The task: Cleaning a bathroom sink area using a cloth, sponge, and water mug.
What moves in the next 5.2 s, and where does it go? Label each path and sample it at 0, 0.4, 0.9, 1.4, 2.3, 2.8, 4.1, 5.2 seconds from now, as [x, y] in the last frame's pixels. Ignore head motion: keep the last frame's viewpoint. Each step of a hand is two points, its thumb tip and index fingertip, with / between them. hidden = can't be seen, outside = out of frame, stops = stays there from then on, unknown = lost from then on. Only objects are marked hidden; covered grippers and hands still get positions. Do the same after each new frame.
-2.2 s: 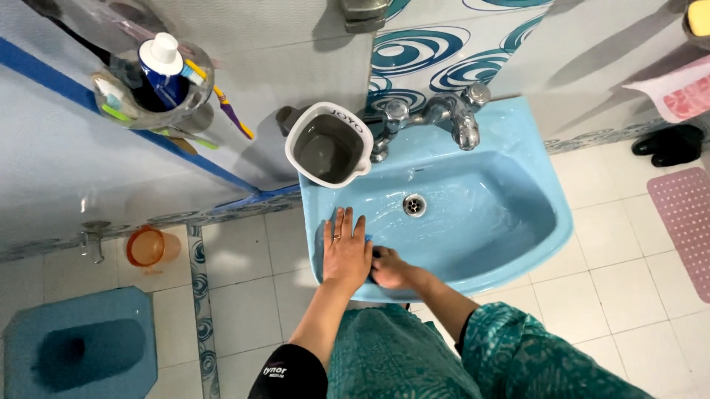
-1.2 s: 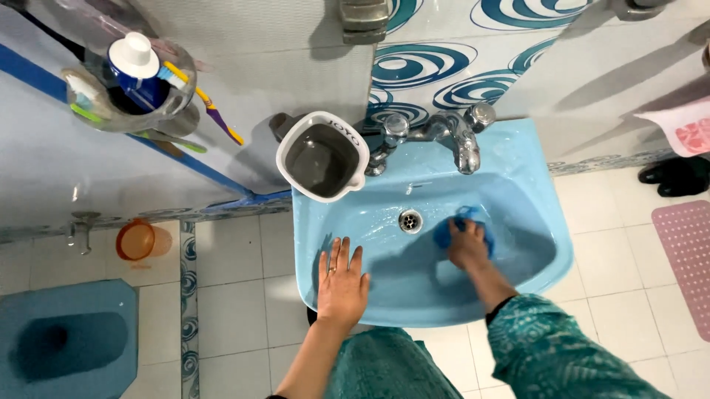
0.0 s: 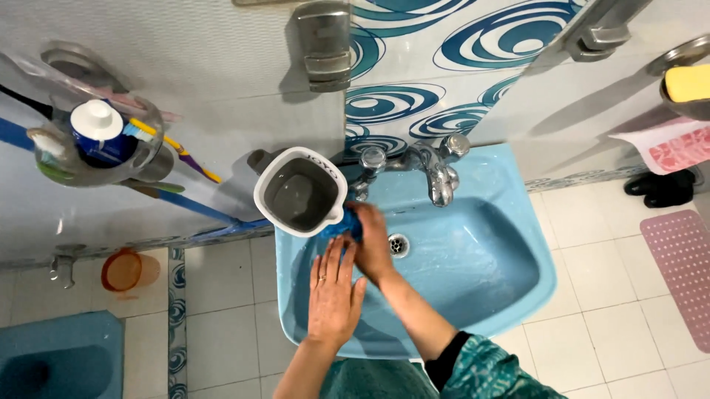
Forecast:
blue cloth: [344, 225] [402, 187] [401, 190] [394, 184] [393, 184] [377, 192] [396, 198] [291, 248]
left hand: [362, 276]/[348, 244] [372, 267]/[357, 239] [375, 263]/[361, 238] [382, 264]/[368, 241] [340, 247]/[324, 233] [292, 221]/[265, 224] [327, 302]/[314, 286] [237, 274]/[233, 268]
right hand: [348, 231]/[351, 203] [382, 189]/[392, 167] [381, 196]/[380, 173] [381, 191]/[384, 166] [391, 190]/[388, 165] [382, 199]/[376, 177] [406, 218]/[377, 212] [296, 243]/[304, 233]

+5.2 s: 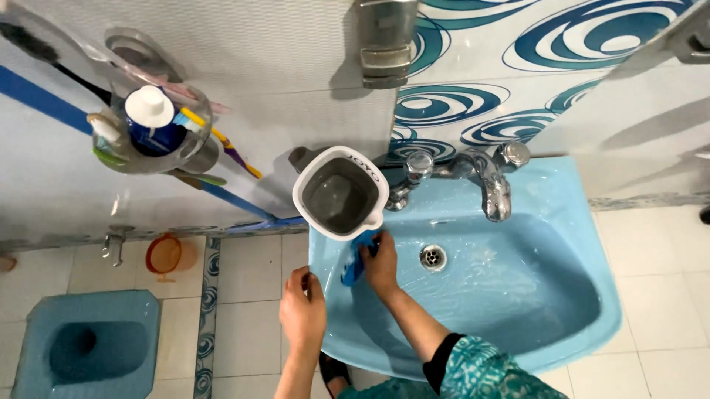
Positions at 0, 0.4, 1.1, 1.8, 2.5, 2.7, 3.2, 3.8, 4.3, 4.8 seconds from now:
blue cloth: [358, 257] [397, 235] [485, 231] [467, 244] [540, 241] [566, 242] [588, 244] [555, 245] [545, 228] [475, 235]
left hand: [313, 277]/[308, 271] [341, 269]/[331, 271] [403, 266]/[395, 280] [468, 270]/[461, 279] [495, 256]/[492, 245] [490, 252]/[488, 242] [494, 255]/[491, 243] [482, 261]/[479, 244] [482, 264]/[482, 239] [494, 265]/[486, 229]
right hand: [364, 253]/[373, 243] [402, 230]/[412, 227] [478, 229]/[504, 227] [485, 238]/[496, 230] [538, 241]/[545, 232] [540, 241]/[547, 234] [562, 239]/[568, 231] [554, 234]/[550, 226] [535, 219]/[543, 215] [484, 231]/[483, 224]

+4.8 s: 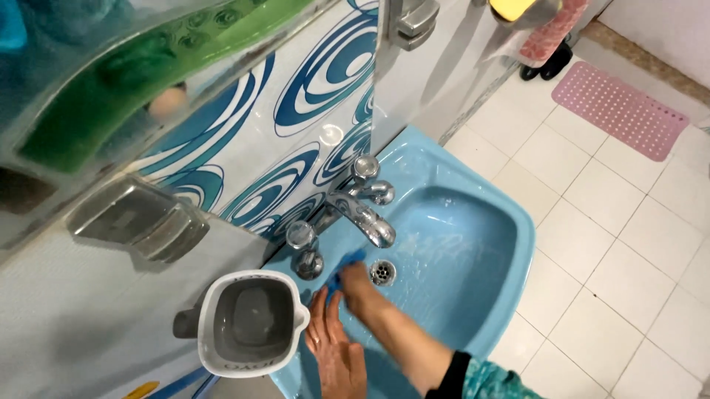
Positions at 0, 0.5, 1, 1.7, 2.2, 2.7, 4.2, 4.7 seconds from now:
blue cloth: [345, 269] [429, 256] [469, 245] [473, 245] [475, 245] [389, 375] [327, 267] [319, 253]
left hand: [355, 338]/[331, 296] [371, 344]/[355, 303] [386, 350]/[372, 314] [388, 354]/[375, 321] [388, 353]/[376, 322] [358, 358]/[345, 326] outside/[332, 346] outside/[336, 348]
right hand: [348, 261]/[343, 255] [412, 266]/[408, 246] [450, 263]/[443, 251] [457, 270]/[445, 255] [469, 271]/[458, 254] outside/[364, 391] [307, 284]/[308, 253] [330, 264]/[322, 239]

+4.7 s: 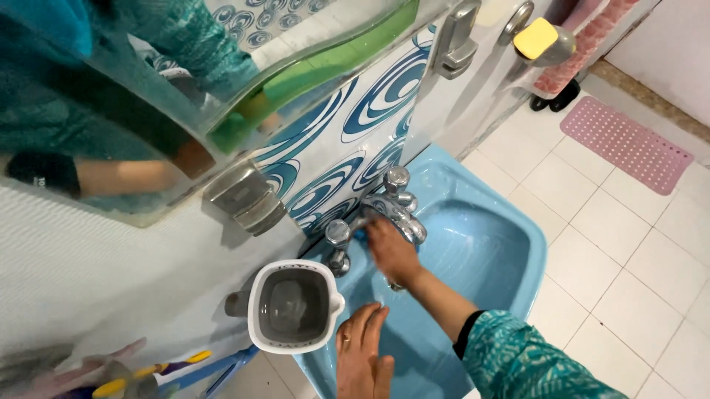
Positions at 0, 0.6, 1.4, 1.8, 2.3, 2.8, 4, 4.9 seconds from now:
blue cloth: [364, 233] [412, 212] [397, 186] [416, 180] [404, 181] [432, 214] [337, 362] [468, 362]
left hand: [389, 352]/[382, 308] [411, 328]/[390, 292] [454, 305]/[426, 280] [458, 303]/[430, 279] [454, 316]/[428, 292] [441, 353]/[411, 326] outside/[385, 394] outside
right hand: [373, 244]/[368, 220] [416, 241]/[396, 231] [397, 192]/[394, 186] [423, 187]/[421, 177] [416, 184]/[413, 173] [429, 240]/[407, 242] [367, 383]/[338, 364] [484, 394]/[455, 389]

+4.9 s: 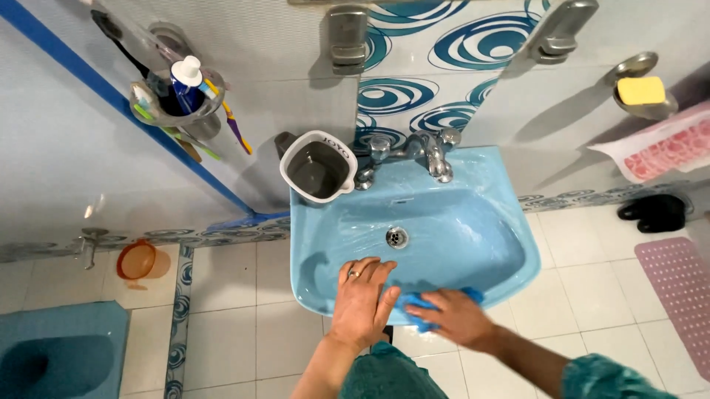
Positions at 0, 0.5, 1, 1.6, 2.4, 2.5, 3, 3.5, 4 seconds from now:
grey mug with white rim: [317, 166] [317, 166] [309, 180] [363, 239] [396, 240] [391, 234] [393, 227] stops
blue cloth: [433, 306] [399, 309] [432, 306] [431, 296] [446, 241] [446, 241] [443, 234] [444, 229] [322, 198]
left hand: [399, 289]/[394, 265] [351, 278]/[349, 262] [303, 195]/[301, 211] [340, 247]/[338, 252] [382, 257]/[374, 262] [367, 247]/[361, 257] [334, 191]/[344, 196] [316, 193]/[321, 196] [287, 188]/[294, 185]
right hand: [429, 330]/[410, 308] [358, 322]/[349, 306] [405, 316]/[409, 303] [411, 295]/[411, 278] [397, 242]/[393, 243] [395, 232]/[388, 233] [439, 219]/[439, 210] [434, 234]/[445, 222] [310, 203]/[318, 175]

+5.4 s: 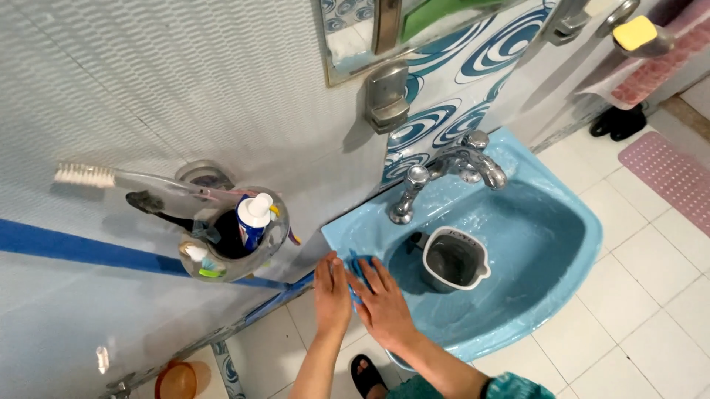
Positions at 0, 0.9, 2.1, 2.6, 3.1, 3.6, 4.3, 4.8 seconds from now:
grey mug with white rim: [454, 259] [454, 259] [454, 259] [470, 231] [462, 252] [438, 291] [461, 273] [374, 305]
blue cloth: [359, 277] [411, 325] [478, 306] [543, 218] [524, 227] [452, 281] [456, 338] hidden
left hand: [338, 263]/[337, 255] [379, 267]/[371, 256] [431, 271]/[415, 257] [451, 240]/[431, 233] [442, 267]/[432, 270] [419, 320]/[401, 317] [436, 299]/[424, 309] [350, 335]/[343, 346]
right hand: [357, 302]/[351, 270] [406, 308]/[405, 304] [470, 326]/[455, 314] [540, 250]/[523, 232] [523, 263]/[501, 242] [435, 322]/[413, 294] [468, 353]/[445, 343] [400, 292]/[394, 272]

